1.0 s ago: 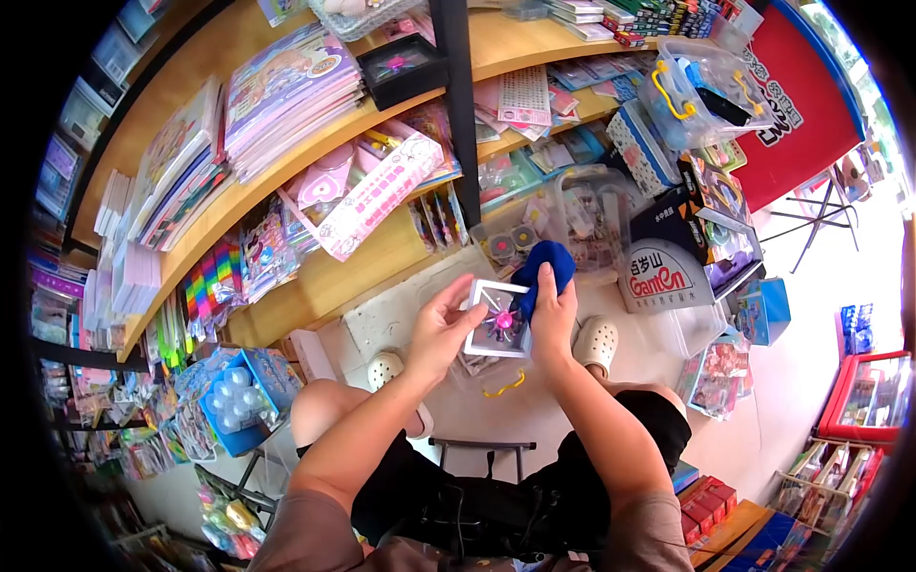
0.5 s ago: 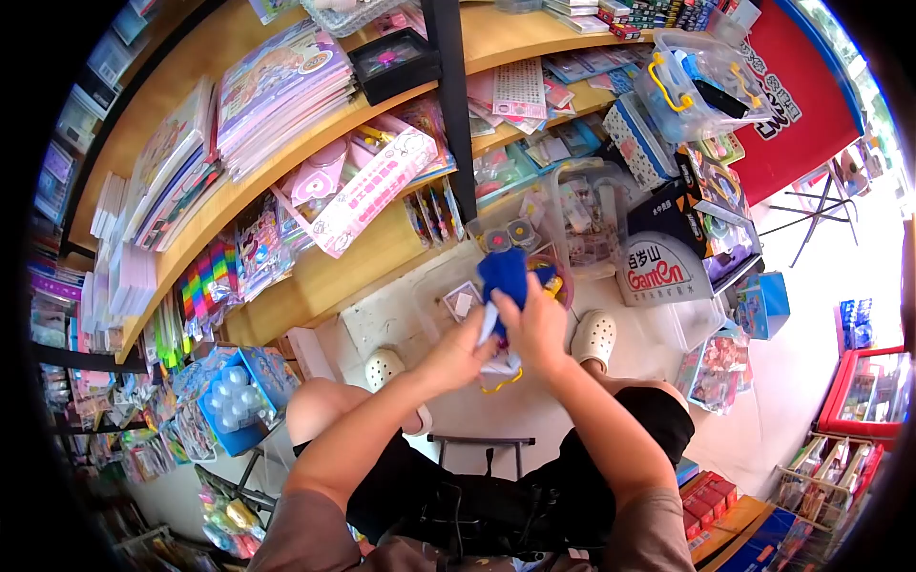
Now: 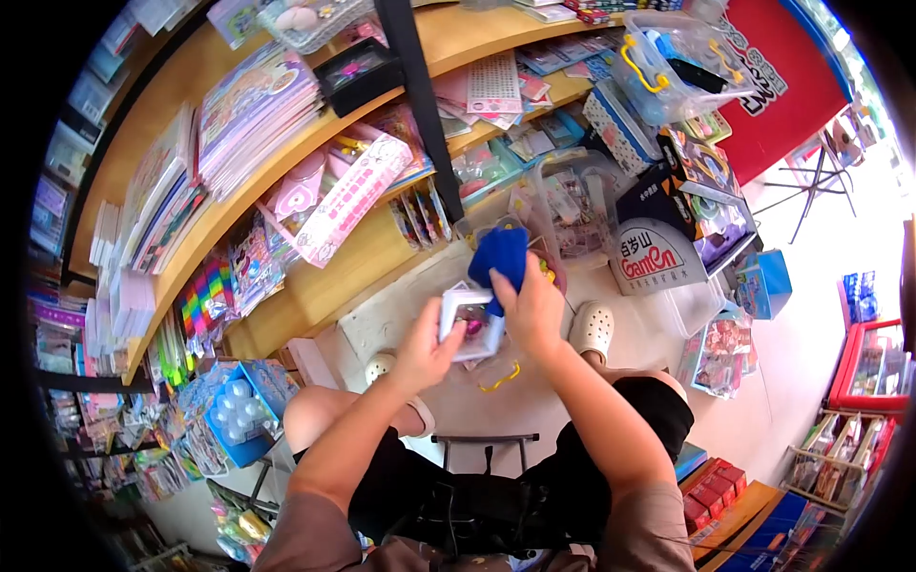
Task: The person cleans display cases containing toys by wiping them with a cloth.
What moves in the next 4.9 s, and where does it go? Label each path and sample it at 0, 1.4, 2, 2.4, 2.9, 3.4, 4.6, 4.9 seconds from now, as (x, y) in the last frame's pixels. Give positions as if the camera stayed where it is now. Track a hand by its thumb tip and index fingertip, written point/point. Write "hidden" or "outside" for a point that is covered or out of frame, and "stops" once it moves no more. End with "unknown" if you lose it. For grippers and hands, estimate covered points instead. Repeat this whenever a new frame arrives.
white display case with pink spinner toy: (471, 325) (458, 307) (420, 292) (418, 295) (428, 300) (434, 301) (443, 323) (433, 316)
blue cloth: (499, 260) (515, 270) (496, 308) (501, 262) (447, 282) (470, 276) (492, 298) (497, 284)
left hand: (464, 326)/(458, 312) (440, 318)/(439, 299) (395, 283)/(392, 271) (386, 268)/(398, 261) (416, 276)/(423, 267) (411, 282)/(418, 271) (428, 285)/(451, 290) (417, 281)/(438, 289)
right hand: (490, 275)/(519, 257) (514, 268)/(528, 239) (499, 303)/(509, 292) (514, 256)/(514, 230) (448, 304)/(445, 260) (468, 274)/(476, 267) (487, 263)/(496, 243) (503, 268)/(510, 251)

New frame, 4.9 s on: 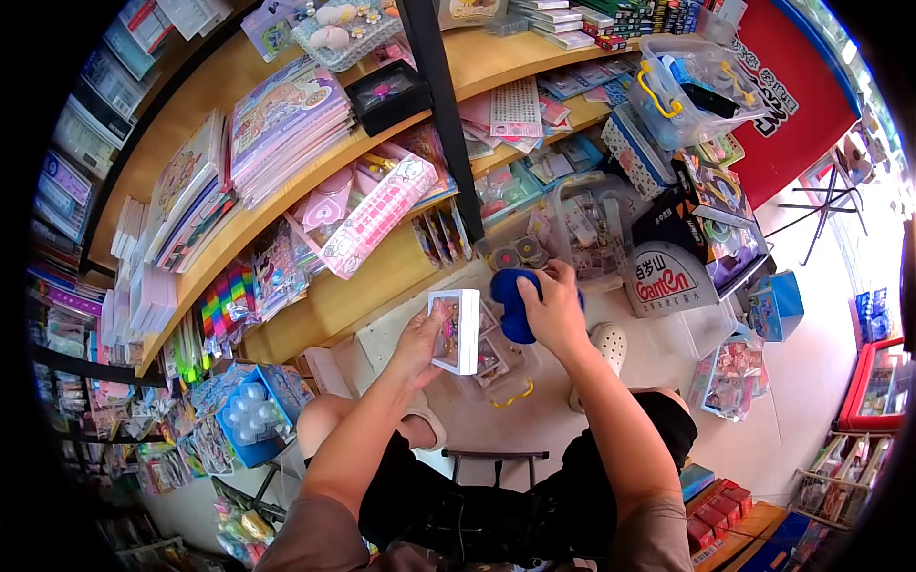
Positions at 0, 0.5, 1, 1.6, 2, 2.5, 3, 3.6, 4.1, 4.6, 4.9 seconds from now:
white display case with pink spinner toy: (454, 330) (454, 324) (455, 327) (457, 328) (456, 328) (456, 331) (457, 331) (446, 307) (446, 308) (453, 294) (445, 300)
blue cloth: (515, 302) (482, 375) (499, 357) (497, 373) (495, 373) (494, 373) (494, 373) (505, 344) (486, 327) (503, 349) (485, 323)
left hand: (440, 297)/(459, 305) (432, 294)/(451, 297) (435, 294)/(451, 294) (435, 298)/(449, 295) (437, 295)/(452, 296) (437, 298)/(451, 299) (439, 299)/(453, 299) (418, 285)/(435, 294) (421, 285)/(437, 296) (423, 278)/(442, 274) (427, 277)/(445, 276)
right hand: (521, 287)/(529, 272) (478, 336)/(476, 333) (477, 337)/(477, 337) (476, 340)/(477, 339) (475, 342)/(476, 341) (473, 342)/(476, 342) (473, 341)/(477, 342) (515, 311)/(521, 295) (474, 325)/(475, 311) (512, 299)/(514, 293) (479, 305)/(479, 303)

